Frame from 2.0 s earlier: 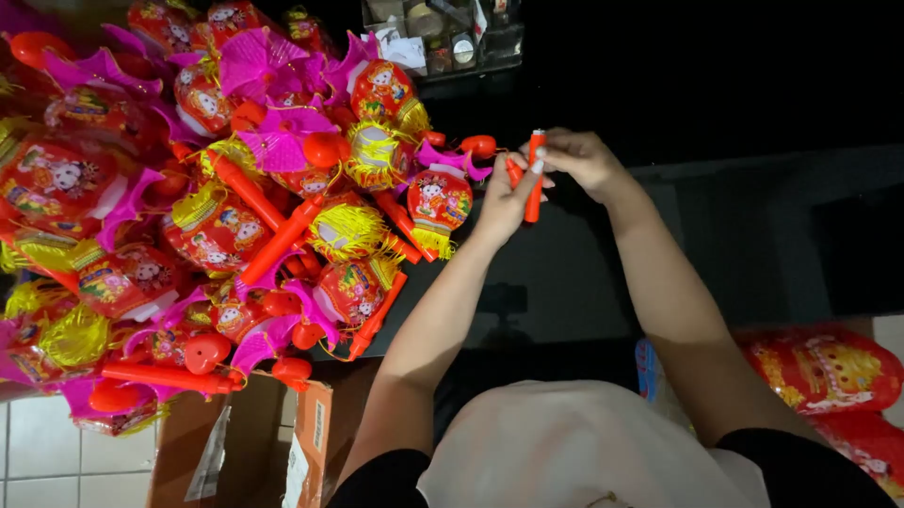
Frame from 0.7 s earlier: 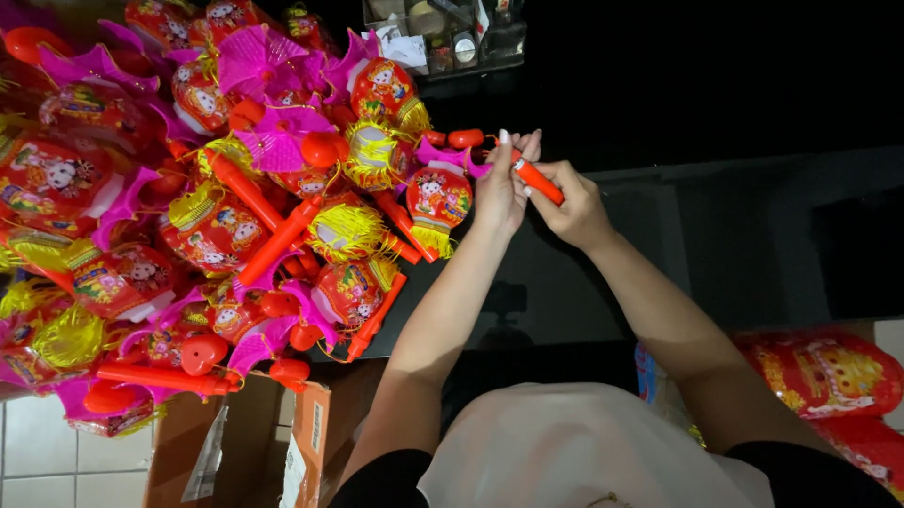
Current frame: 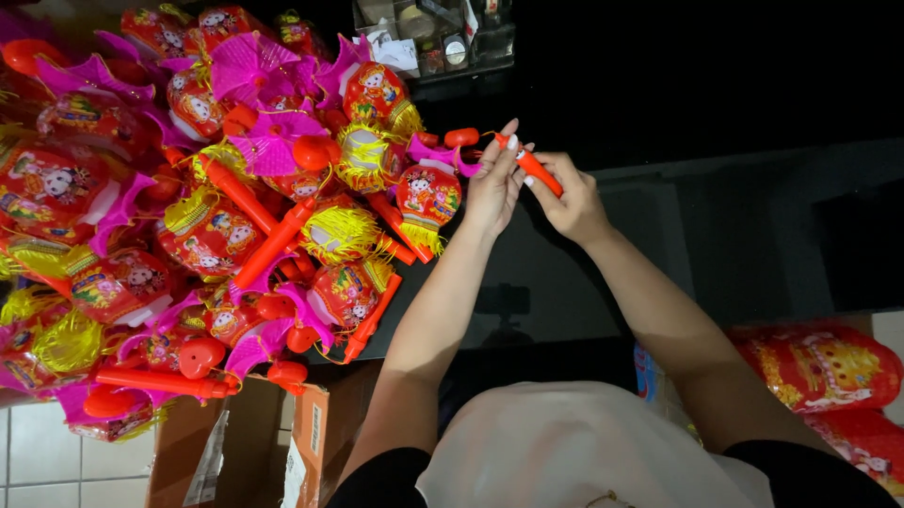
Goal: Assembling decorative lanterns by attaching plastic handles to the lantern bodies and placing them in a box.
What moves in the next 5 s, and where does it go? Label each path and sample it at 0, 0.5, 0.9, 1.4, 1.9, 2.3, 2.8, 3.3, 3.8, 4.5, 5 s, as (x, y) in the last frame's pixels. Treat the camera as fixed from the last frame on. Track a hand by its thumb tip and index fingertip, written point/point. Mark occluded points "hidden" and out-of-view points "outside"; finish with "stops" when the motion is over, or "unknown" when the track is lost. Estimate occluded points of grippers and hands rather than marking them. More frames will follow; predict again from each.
red plastic handle tube: (541, 174) (543, 175) (545, 176) (547, 174) (551, 189) (549, 190) (547, 181) (544, 176) (552, 190) stops
left hand: (514, 141)/(517, 126) (520, 147)/(516, 137) (526, 147)/(523, 137) (531, 153)/(525, 138) (522, 151)/(525, 128) (526, 150)/(523, 132) (528, 154)/(528, 133) (525, 156)/(522, 136) (525, 155)/(529, 136) (529, 159)/(534, 139) (528, 157)/(527, 133)
right hand: (529, 180)/(531, 161) (527, 178)/(534, 160) (542, 168)/(534, 163) (532, 178)/(535, 163) (549, 160)/(533, 172) (536, 173)/(535, 172) (530, 187)/(540, 174) (534, 178)/(529, 173) (542, 168)/(532, 177) (536, 180)/(535, 183) (533, 180)/(528, 180)

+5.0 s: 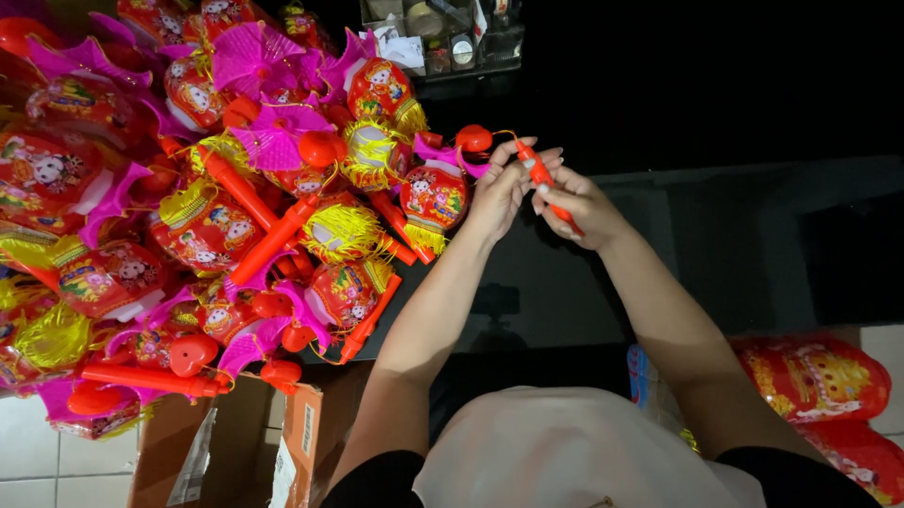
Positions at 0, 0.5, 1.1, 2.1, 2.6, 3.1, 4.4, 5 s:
red plastic handle tube: (555, 200) (557, 200) (550, 188) (564, 201) (554, 184) (559, 203) (586, 192) (572, 184)
red lantern with pink top and yellow tassel: (434, 195) (434, 195) (434, 195) (434, 195) (434, 195) (434, 195) (475, 180) (516, 187)
left hand: (536, 160)/(534, 135) (534, 158)/(535, 138) (538, 157)/(539, 136) (537, 162)/(544, 137) (539, 162)/(538, 139) (537, 168)/(544, 143) (502, 202)/(437, 139) (502, 183)/(512, 167)
right hand: (539, 183)/(534, 183) (543, 178)/(544, 171) (531, 194)/(545, 175) (560, 157)/(558, 214) (539, 189)/(546, 172) (559, 178)/(538, 199) (575, 161)/(560, 169) (579, 158)/(550, 161)

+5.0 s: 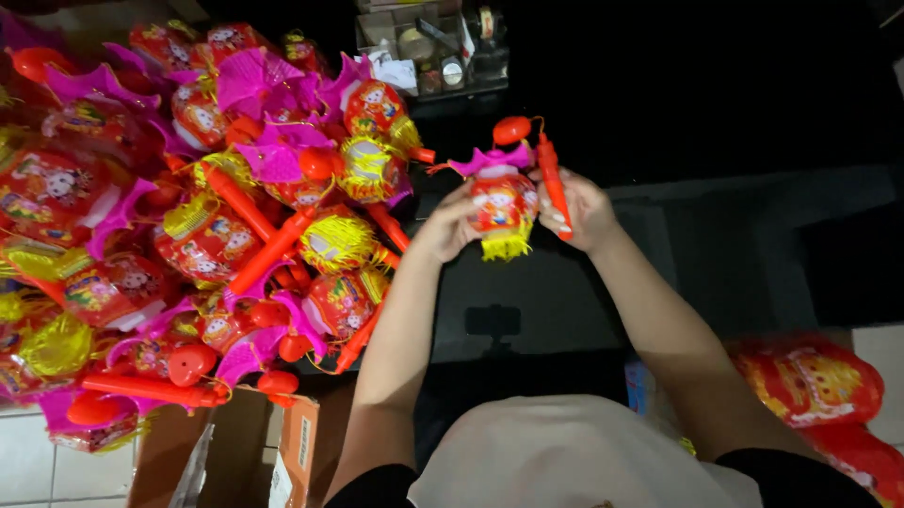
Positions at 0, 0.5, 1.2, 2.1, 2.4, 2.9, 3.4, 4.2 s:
red plastic handle tube: (557, 198) (559, 201) (548, 200) (593, 274) (568, 283) (587, 263) (564, 240) (566, 223)
red lantern with pink top and yellow tassel: (501, 200) (499, 201) (494, 193) (527, 328) (509, 273) (507, 240) (458, 224) (431, 195)
left hand: (488, 196)/(499, 182) (489, 196)/(491, 181) (503, 242)/(493, 184) (515, 343)/(519, 366) (507, 297)/(519, 255) (461, 228)/(524, 244) (478, 235)/(433, 219) (541, 187)/(550, 182)
right hand: (562, 172)/(535, 176) (562, 170)/(535, 183) (541, 203)/(538, 186) (580, 336)/(580, 351) (573, 269)/(572, 240) (597, 228)/(558, 223) (553, 210)/(534, 212) (555, 200)/(536, 202)

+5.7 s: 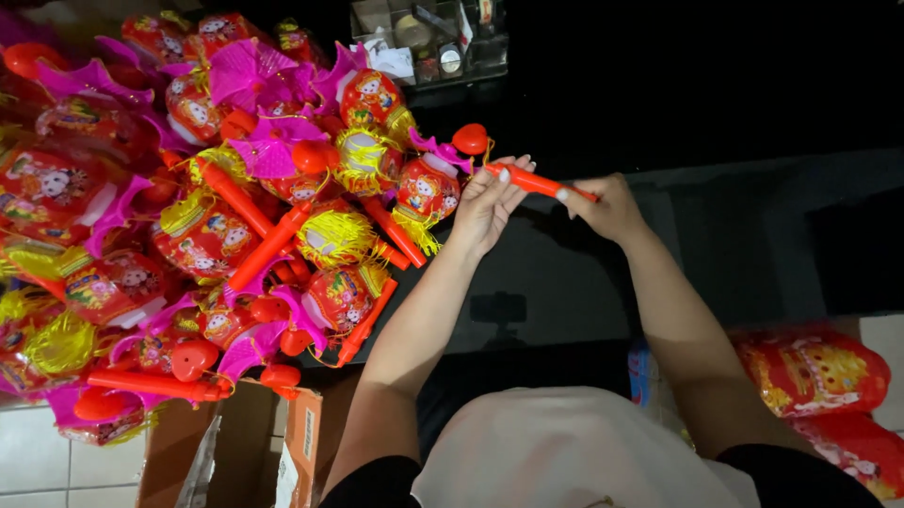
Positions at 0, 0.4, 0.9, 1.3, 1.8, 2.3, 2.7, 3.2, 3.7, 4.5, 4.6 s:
red plastic handle tube: (555, 189) (564, 179) (567, 182) (565, 185) (561, 184) (549, 195) (557, 197) (505, 243) (513, 182) (520, 190) (519, 191)
blue and white battery: hidden hidden hidden hidden hidden hidden hidden (493, 182) (495, 208) (503, 188) (502, 188)
left hand: (508, 172)/(514, 158) (510, 172)/(514, 157) (511, 172)/(514, 160) (509, 171)/(512, 160) (507, 170)/(514, 157) (498, 164)/(518, 151) (505, 165)/(522, 161) (485, 161)/(504, 164) (504, 164)/(525, 172) (495, 165)/(514, 163) (495, 160)/(516, 156)
right hand: (557, 197)/(572, 217) (559, 188)/(570, 176) (561, 185)/(572, 175) (559, 187)/(567, 185) (556, 190)/(571, 189) (543, 203)/(547, 190) (541, 198)/(545, 184) (515, 252)/(498, 253) (506, 169)/(507, 175) (499, 200)/(511, 174) (502, 205)/(512, 178)

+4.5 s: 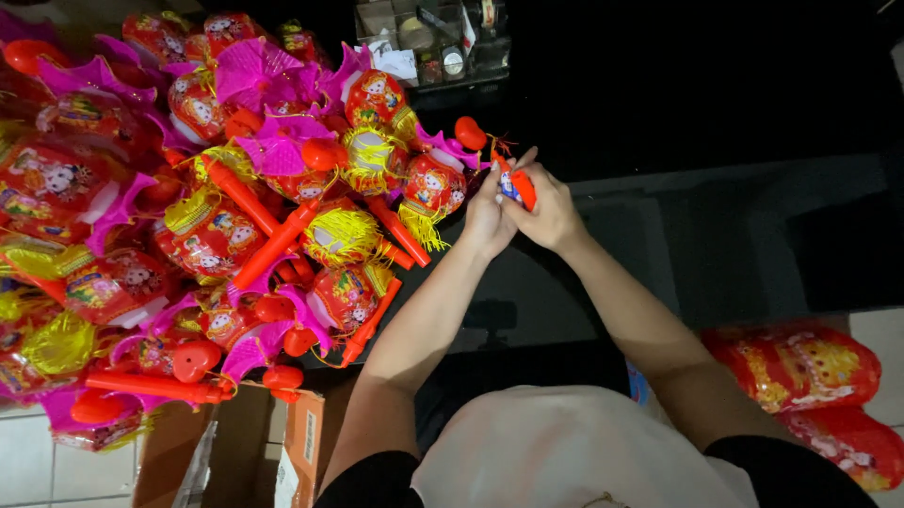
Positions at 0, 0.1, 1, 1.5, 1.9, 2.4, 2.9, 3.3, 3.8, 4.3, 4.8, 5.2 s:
red plastic handle tube: (524, 189) (523, 190) (542, 171) (544, 170) (560, 165) (541, 192) (548, 197) stops
blue and white battery: (508, 186) (509, 186) (528, 166) (526, 152) stops
left hand: (500, 164)/(518, 163) (500, 159)/(520, 155) (505, 163)/(512, 156) (513, 172)/(511, 164) (535, 190)/(528, 174) (505, 167)/(509, 167) (505, 165)/(509, 161) (509, 169)/(512, 157) (507, 167)/(507, 163) (511, 168)/(513, 158) stops
right hand: (504, 199)/(516, 173) (506, 204)/(516, 177) (527, 178)/(537, 162) (529, 174)/(541, 161) (555, 159)/(559, 150) (543, 210)/(553, 198) (549, 210)/(553, 196) (553, 203)/(555, 191) (543, 207)/(551, 191) (548, 204)/(558, 197) (547, 203)/(556, 199) (541, 203)/(552, 192)

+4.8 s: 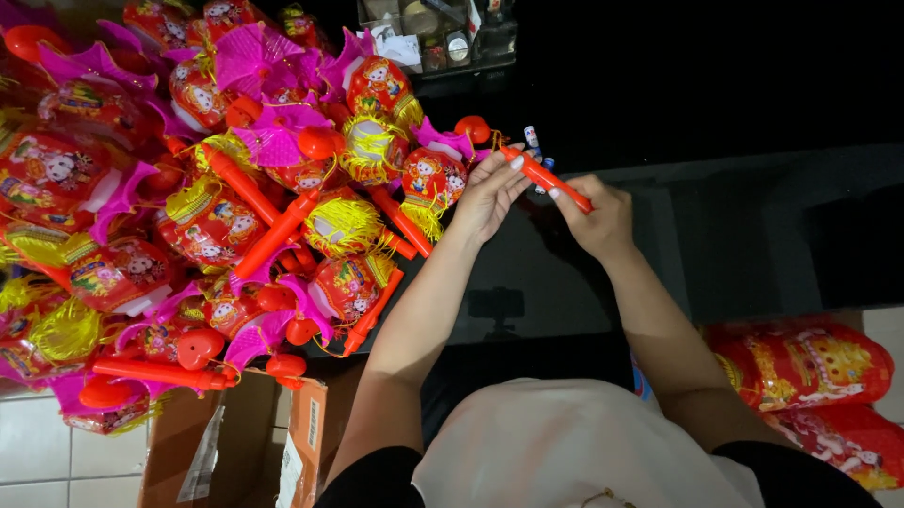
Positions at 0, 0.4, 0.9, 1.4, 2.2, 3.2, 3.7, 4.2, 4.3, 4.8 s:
red plastic handle tube: (559, 186) (557, 185) (552, 185) (555, 189) (553, 209) (553, 205) stops
right hand: (553, 194)/(562, 191) (547, 195)/(558, 183) (555, 186)/(554, 206) (545, 196)/(555, 186) (548, 194)/(551, 205) (542, 198)/(544, 202) (542, 199)/(546, 206) (539, 204)/(547, 206) (540, 199)/(545, 210) (542, 203)/(548, 200)

